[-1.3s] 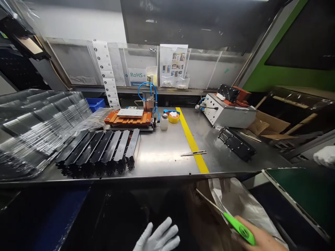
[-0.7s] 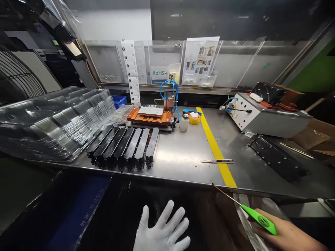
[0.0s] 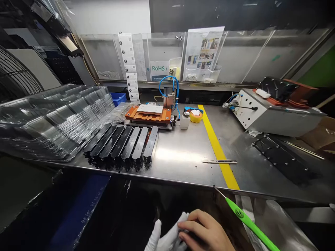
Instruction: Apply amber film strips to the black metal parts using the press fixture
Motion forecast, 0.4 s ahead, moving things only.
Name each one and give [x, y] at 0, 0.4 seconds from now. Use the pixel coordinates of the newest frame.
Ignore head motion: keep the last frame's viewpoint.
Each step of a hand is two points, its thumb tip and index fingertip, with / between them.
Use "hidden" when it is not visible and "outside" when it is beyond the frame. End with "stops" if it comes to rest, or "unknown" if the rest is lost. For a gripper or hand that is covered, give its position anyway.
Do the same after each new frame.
left hand: [172, 215]/[185, 206] [179, 238]/[187, 220]
right hand: [182, 232]/[179, 226] [190, 217]/[189, 222]

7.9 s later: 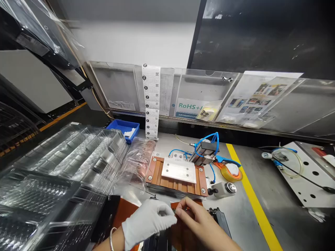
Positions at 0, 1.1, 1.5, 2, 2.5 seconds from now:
amber film strip: [181, 224] [181, 190] [180, 172] stops
left hand: [173, 219]/[168, 227] [164, 177]/[159, 185] [166, 167]/[161, 171] [167, 162]/[161, 164] [167, 163]/[160, 164]
right hand: [176, 209]/[178, 216] [204, 190]/[203, 203] [195, 171]/[201, 180] [194, 168]/[199, 174] [193, 169]/[200, 175]

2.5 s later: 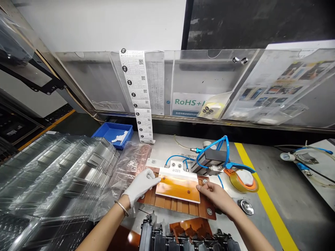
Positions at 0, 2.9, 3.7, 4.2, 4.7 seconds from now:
black metal part: [146, 237] [146, 237] [177, 182] [174, 232] outside
left hand: [161, 179]/[153, 181] [183, 215]/[183, 205] [158, 185]/[158, 184] [127, 244]/[133, 223] outside
right hand: [195, 186]/[204, 193] [227, 239]/[217, 222] unknown

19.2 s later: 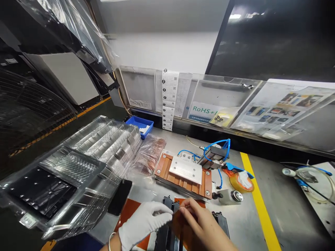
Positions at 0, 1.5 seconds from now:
amber film strip: [183, 223] [187, 169]
left hand: [172, 217]/[174, 218] [172, 162]/[169, 163]
right hand: [181, 208]/[180, 214] [200, 169]/[204, 176]

